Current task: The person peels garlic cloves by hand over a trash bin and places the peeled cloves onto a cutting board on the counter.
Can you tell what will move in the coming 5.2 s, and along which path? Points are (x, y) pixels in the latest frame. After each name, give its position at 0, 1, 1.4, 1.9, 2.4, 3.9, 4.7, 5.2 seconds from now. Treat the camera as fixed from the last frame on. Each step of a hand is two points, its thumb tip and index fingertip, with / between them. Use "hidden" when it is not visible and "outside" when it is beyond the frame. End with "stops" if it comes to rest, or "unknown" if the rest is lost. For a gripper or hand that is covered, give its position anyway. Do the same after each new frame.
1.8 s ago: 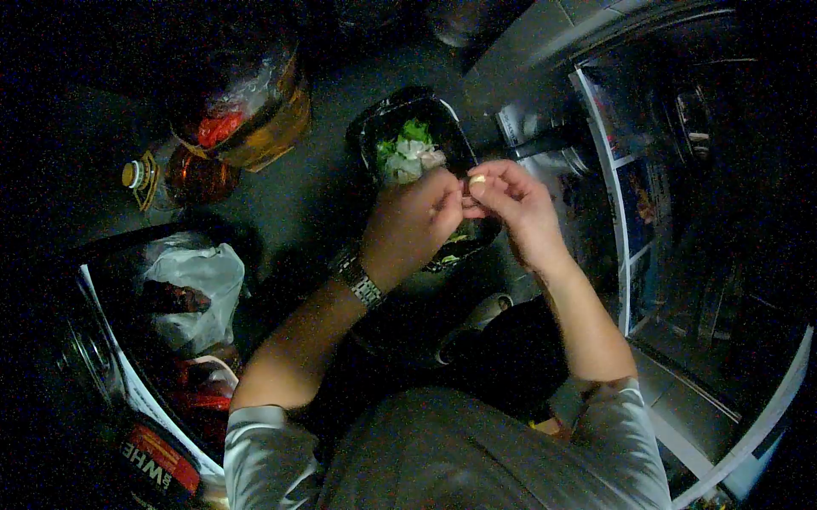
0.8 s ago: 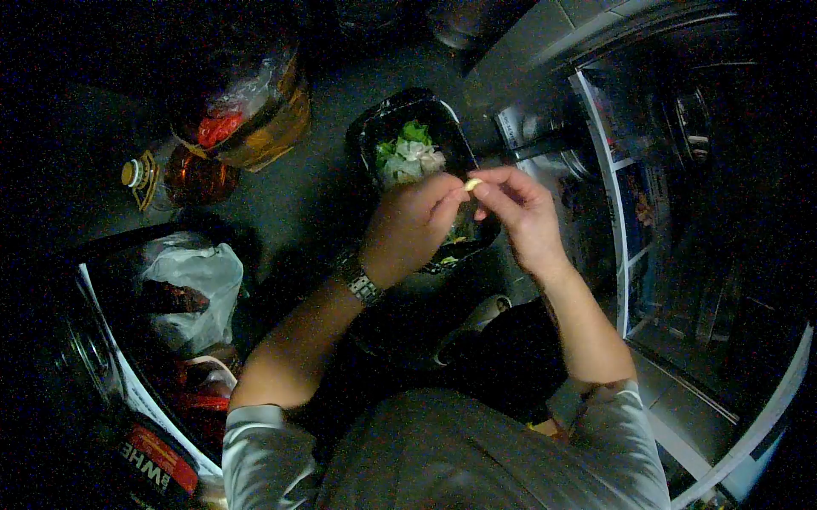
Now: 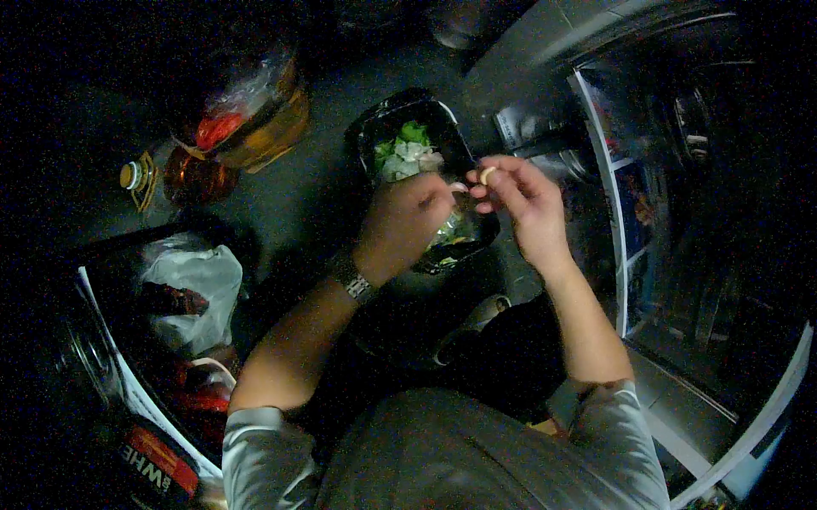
garlic clove: (486, 175) (472, 186) hidden hidden hidden hidden hidden hidden
handful of peeled garlic cloves: hidden hidden hidden (397, 204) (410, 212) hidden hidden (444, 248)
left hand: (447, 197)/(446, 202) (466, 189)/(470, 196) (469, 198)/(479, 187) (399, 171)/(409, 186) (420, 169)/(429, 175) (477, 205)/(480, 201) (462, 188)/(463, 204) (461, 208)/(459, 232)
right hand: (492, 173)/(482, 161) (477, 187)/(465, 177) (462, 204)/(456, 191) (536, 182)/(532, 159) (627, 185)/(641, 193) (504, 190)/(485, 186) (485, 192)/(476, 193) (479, 206)/(474, 203)

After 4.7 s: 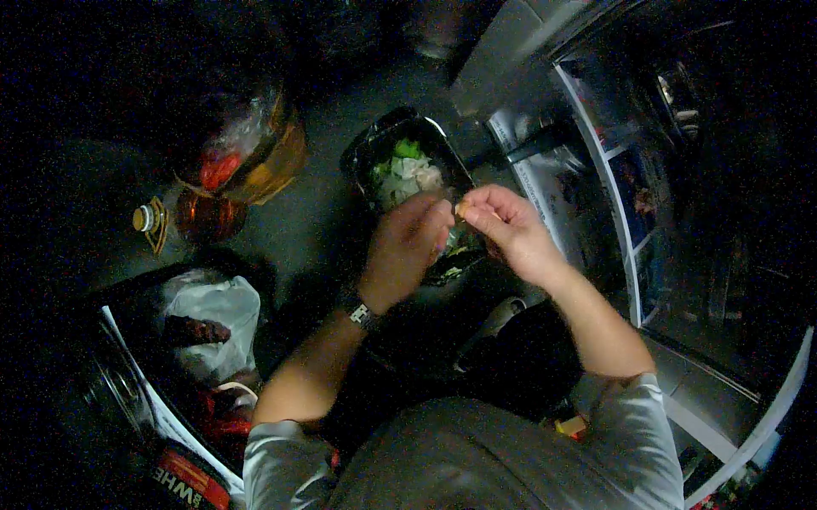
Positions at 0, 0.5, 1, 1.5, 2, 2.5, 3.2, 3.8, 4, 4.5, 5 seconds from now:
garlic clove: (462, 209) (456, 223) (456, 224) (451, 221) (444, 217) (471, 200) (444, 213) (447, 225) stops
left hand: (444, 210)/(448, 224) (444, 230)/(446, 252) (447, 233)/(452, 257) (442, 231)/(449, 254) (431, 230)/(436, 251) (434, 217)/(436, 234) (443, 217)/(438, 204) (444, 231)/(439, 221) (438, 227)/(437, 216) (438, 234)/(438, 206) (451, 236)/(451, 218)
right hand: (466, 212)/(458, 212) (462, 226)/(458, 222) (461, 226)/(444, 216) (458, 220)/(436, 210) (447, 223)/(433, 209) (480, 189)/(460, 196) (465, 207)/(464, 199) (456, 221)/(458, 222) (470, 202)/(474, 201) (468, 192)/(464, 203) (461, 201)/(456, 214)

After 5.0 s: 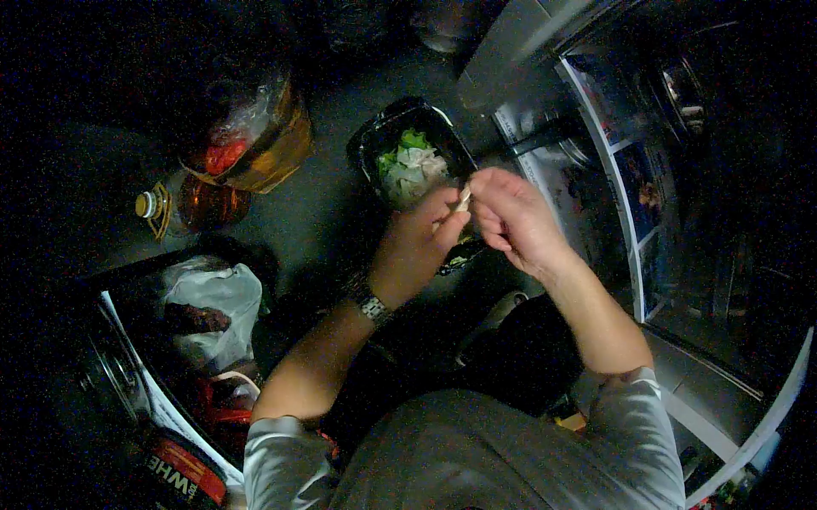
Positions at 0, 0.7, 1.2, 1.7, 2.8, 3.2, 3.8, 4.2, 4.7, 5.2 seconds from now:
garlic clove: (463, 200) (444, 203) (451, 207) (451, 210) (435, 193) (448, 187) (448, 196) (448, 193) (450, 190) (443, 199)
left hand: (467, 215)/(466, 198) (451, 211)/(437, 200) (455, 218)/(450, 202) (460, 219)/(457, 197) (428, 182)/(446, 183) (443, 182)/(455, 175) (439, 189)/(455, 184) (440, 192)/(458, 187) (437, 185)/(449, 184) (431, 185)/(447, 185)
right hand: (478, 179)/(472, 191) (461, 199)/(460, 191) (462, 198)/(471, 201) (467, 192)/(464, 202) (469, 185)/(475, 180) (450, 197)/(442, 199) (458, 194)/(455, 198) (477, 175)/(478, 179) (458, 192)/(459, 192) (454, 208)/(455, 195)

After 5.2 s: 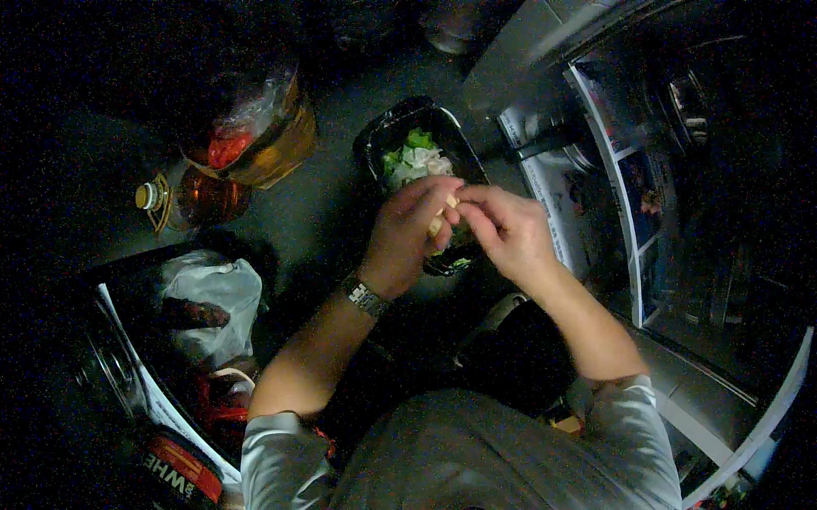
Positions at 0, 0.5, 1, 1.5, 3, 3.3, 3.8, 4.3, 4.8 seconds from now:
garlic clove: (452, 200) (457, 207) (455, 196) (446, 200) (475, 211) (451, 195) (456, 200) (460, 204) (464, 207)
handful of peeled garlic cloves: (434, 226) (440, 231) (443, 237) (435, 228) (464, 253) (433, 214) hidden hidden hidden
left hand: (442, 186)/(457, 186) (450, 194)/(463, 195) (464, 205)/(468, 191) (451, 204)/(450, 195) (478, 218)/(484, 221) (453, 201)/(453, 187) (456, 214)/(456, 203) (457, 224)/(459, 218) (457, 213)/(457, 205)
right hand: (463, 210)/(464, 197) (469, 209)/(470, 204) (473, 204)/(476, 199) (485, 191)/(487, 190) (483, 180)/(483, 141) (481, 189)/(480, 184) (473, 207)/(472, 205) stops

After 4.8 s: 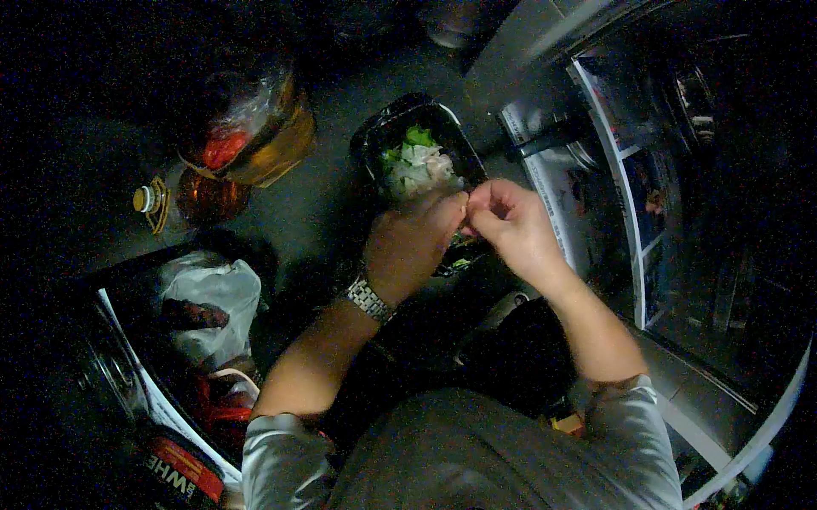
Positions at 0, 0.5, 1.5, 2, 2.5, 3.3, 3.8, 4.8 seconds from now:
garlic clove: (462, 208) (451, 195) (457, 200) (459, 202) (452, 192) (454, 195) (458, 195) (452, 198)
left hand: (455, 214)/(456, 205) (447, 200)/(456, 186) (447, 207)/(448, 200) (451, 206)/(452, 197) (445, 197)/(449, 186) (444, 193)/(453, 189) (446, 195)/(456, 198) (447, 194)/(451, 192)
right hand: (470, 208)/(470, 207) (475, 204)/(473, 196) (468, 201)/(474, 204) (468, 198)/(468, 201) (482, 186)/(486, 188) (462, 198)/(461, 200) (473, 192)/(469, 198) (495, 191)/(484, 191)

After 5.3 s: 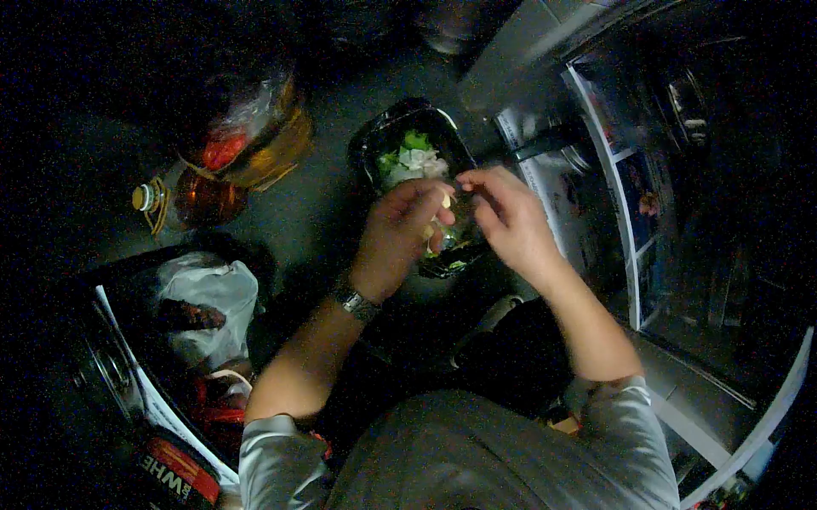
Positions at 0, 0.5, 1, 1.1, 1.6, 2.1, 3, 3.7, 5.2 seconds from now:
handful of peeled garlic cloves: (429, 232) (433, 239) (425, 232) (422, 232) (421, 230) (431, 237) (408, 219) (380, 230) hidden
left hand: (437, 193)/(449, 195) (446, 201)/(457, 201) (437, 191)/(451, 198) (436, 194)/(445, 198) (438, 194)/(437, 202) (445, 196)/(450, 206) (407, 185)/(420, 190) (392, 191)/(404, 197) unknown
right hand: (471, 197)/(470, 184) (478, 182)/(476, 185) (473, 199)/(474, 192) (466, 207)/(465, 199) (453, 217)/(456, 207) (470, 196)/(474, 196) (454, 222)/(454, 209) (504, 228)/(502, 209) (504, 231)/(508, 228)

